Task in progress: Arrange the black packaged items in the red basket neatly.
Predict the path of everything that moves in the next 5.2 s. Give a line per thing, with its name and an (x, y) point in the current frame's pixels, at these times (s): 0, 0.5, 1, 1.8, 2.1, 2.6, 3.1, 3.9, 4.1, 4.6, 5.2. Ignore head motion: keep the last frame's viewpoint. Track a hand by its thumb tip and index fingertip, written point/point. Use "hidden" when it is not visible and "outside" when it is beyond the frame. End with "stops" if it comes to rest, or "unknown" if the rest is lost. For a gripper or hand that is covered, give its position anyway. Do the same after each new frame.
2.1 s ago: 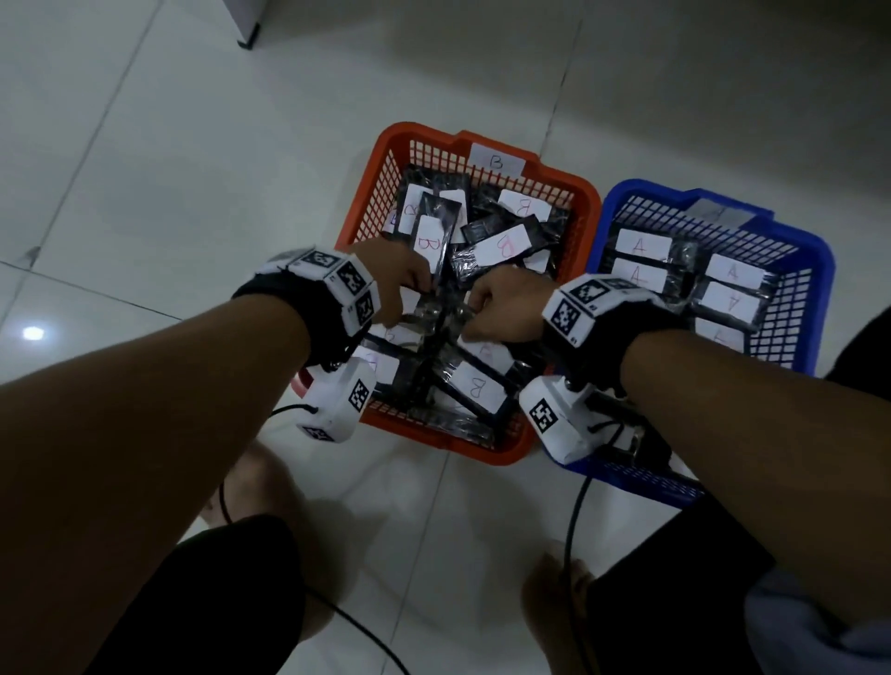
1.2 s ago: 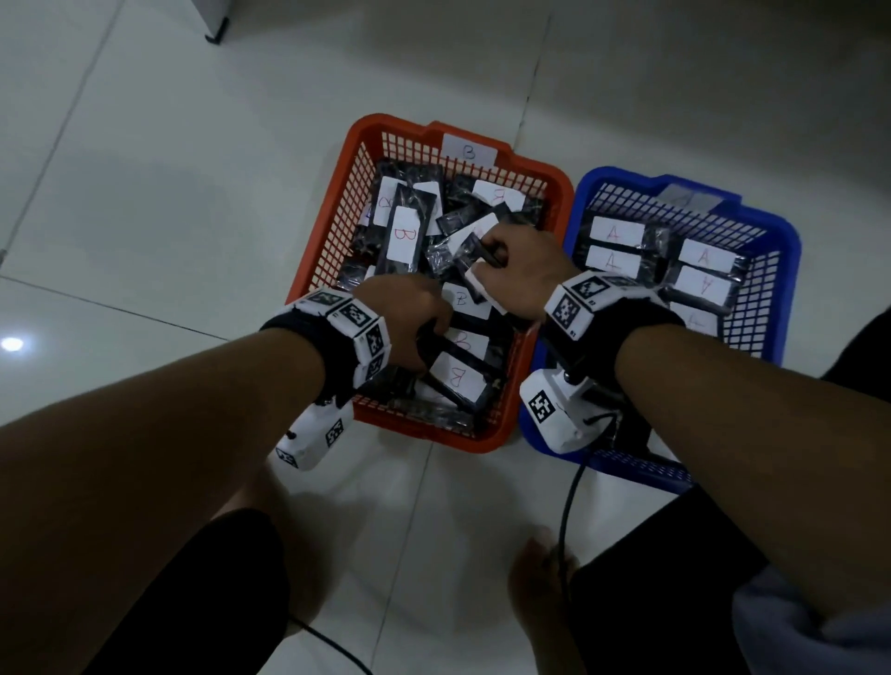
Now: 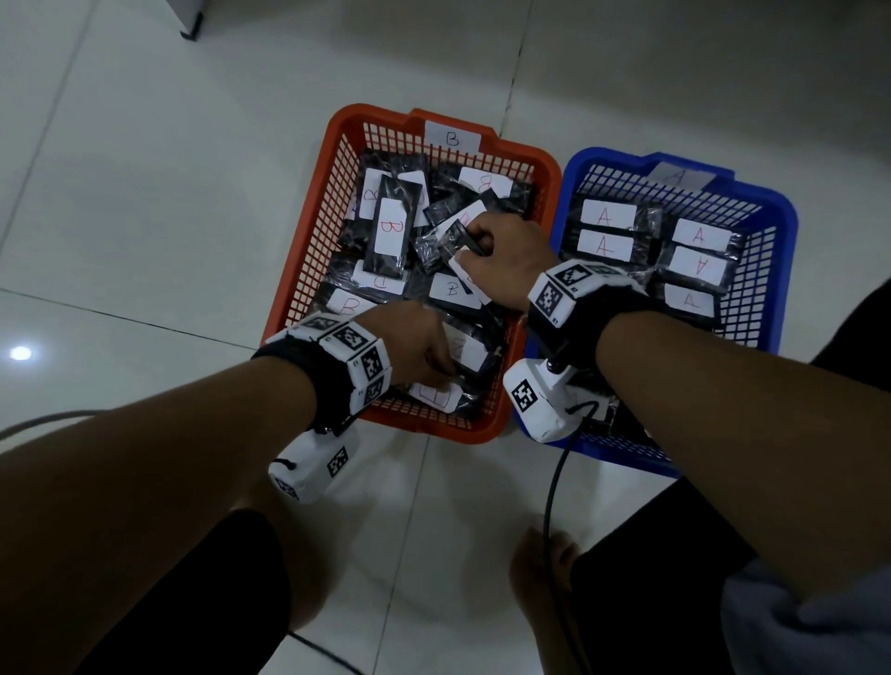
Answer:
black packet with B label: (391, 227) (391, 227) (391, 226) (344, 187) (348, 197) (355, 221) (354, 234) (383, 278) hidden hidden hidden
black packet with B label: (457, 225) (457, 225) (457, 225) (457, 225) (457, 225) (457, 225) (457, 225) (460, 222) (469, 223) (547, 184) (521, 186)
black packet with B label: (468, 266) (462, 255) (446, 252) (461, 253) (461, 253) (461, 253) (461, 253) (461, 253) (461, 253) (470, 252) (481, 272)
left hand: (452, 382)/(456, 377) (453, 342)/(450, 308) (401, 252)/(371, 224) (320, 192)/(334, 172) (325, 201)/(336, 177) (331, 225)/(344, 201) (329, 242)/(346, 222) (386, 307)/(366, 307) (421, 277)/(370, 267) (451, 265)/(477, 222) (475, 269)/(467, 260)
right hand: (458, 246)/(464, 253) (455, 233)/(456, 240) (446, 230)/(448, 213) (375, 290)/(366, 250) (352, 299)/(361, 280) (341, 360)/(351, 340) (390, 296)/(382, 261) (462, 242)/(460, 197) (463, 241)/(465, 201) (515, 198)/(546, 189) (495, 202)/(511, 193)

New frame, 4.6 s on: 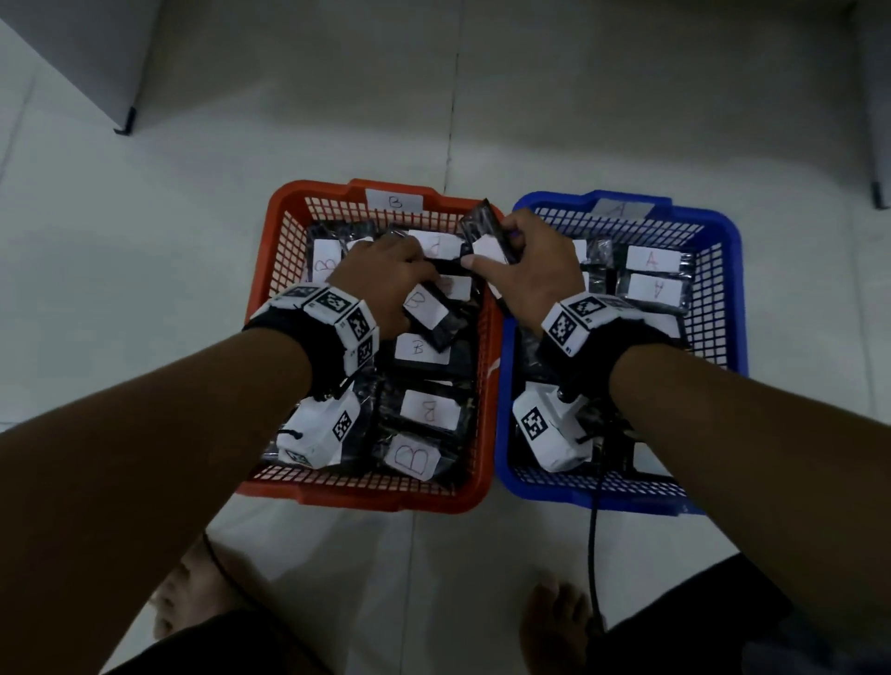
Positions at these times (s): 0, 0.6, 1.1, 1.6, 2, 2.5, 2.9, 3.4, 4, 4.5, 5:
black packet with B label: (487, 248) (462, 252) (429, 260) (428, 252) (428, 250) (405, 245) (361, 241) (352, 244) (344, 247) hidden hidden
black packet with B label: (429, 309) (444, 325) (440, 326) (440, 326) (440, 326) (440, 326) (440, 326) hidden hidden hidden hidden
black packet with B label: (361, 244) (361, 244) (372, 277) (375, 272) (362, 264) (361, 259) (348, 277) (348, 277) (348, 277) (344, 264) (344, 273)
black packet with B label: (327, 259) (327, 259) hidden hidden hidden hidden (325, 262) (319, 264) (316, 274) stops
left hand: (412, 325)/(432, 278) (436, 327)/(428, 318) (362, 295)/(379, 239) (382, 270)/(362, 242) (339, 228)/(340, 212) (355, 290)/(329, 222) (308, 256)/(265, 197) (275, 241)/(282, 240) (276, 237)/(284, 241) (280, 237)/(286, 255) (279, 236)/(283, 254)
right hand: (464, 254)/(493, 240) (445, 261)/(460, 248) (434, 270)/(428, 246) (432, 257)/(429, 231) (431, 255)/(431, 230) (409, 247)/(410, 226) (368, 246)/(372, 239) (313, 241)/(333, 258) (355, 244)/(377, 223) (355, 244)/(369, 254) (347, 247)/(366, 232)

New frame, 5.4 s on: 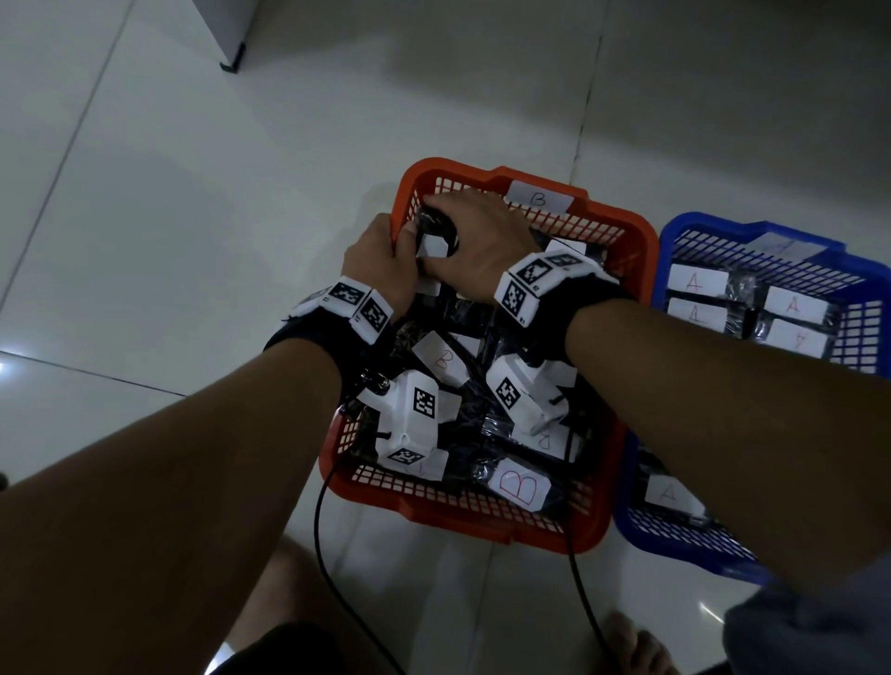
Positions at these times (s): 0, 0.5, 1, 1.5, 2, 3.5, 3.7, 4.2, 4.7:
black packet with B label: hidden (577, 264) (577, 264) (577, 264) (564, 267) (556, 274) (557, 270) (569, 270) (569, 270)
left hand: (406, 218)/(401, 235) (408, 216)/(401, 233) (407, 219)/(400, 234) (404, 222)/(397, 229) (405, 223)/(393, 235) (470, 394)/(471, 341) (472, 376)/(469, 336) (469, 359)/(467, 324) (460, 362)/(466, 316)
right hand: (417, 252)/(426, 198) (430, 340)/(458, 323) (450, 337)/(424, 322) (491, 279)/(482, 271) (574, 295)/(564, 246) (567, 300)/(554, 256) (577, 298)/(560, 250) (537, 334)/(528, 318) (512, 388)/(505, 338)

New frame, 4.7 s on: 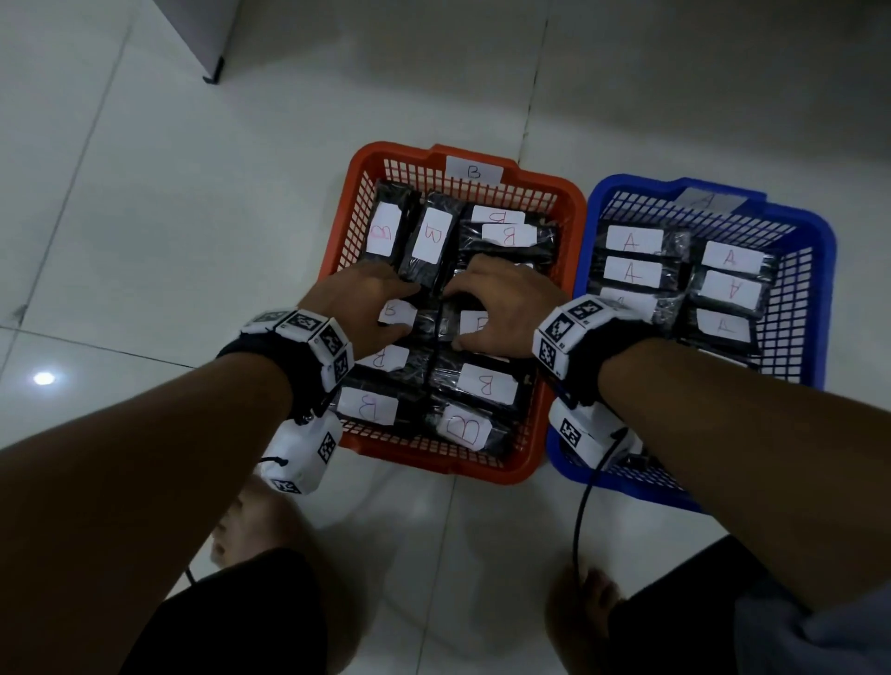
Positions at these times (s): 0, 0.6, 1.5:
left hand: (407, 321)/(414, 281) (333, 287)/(325, 279) (356, 266)/(328, 219)
right hand: (453, 341)/(449, 299) (399, 368)/(397, 343) (418, 328)/(434, 310)

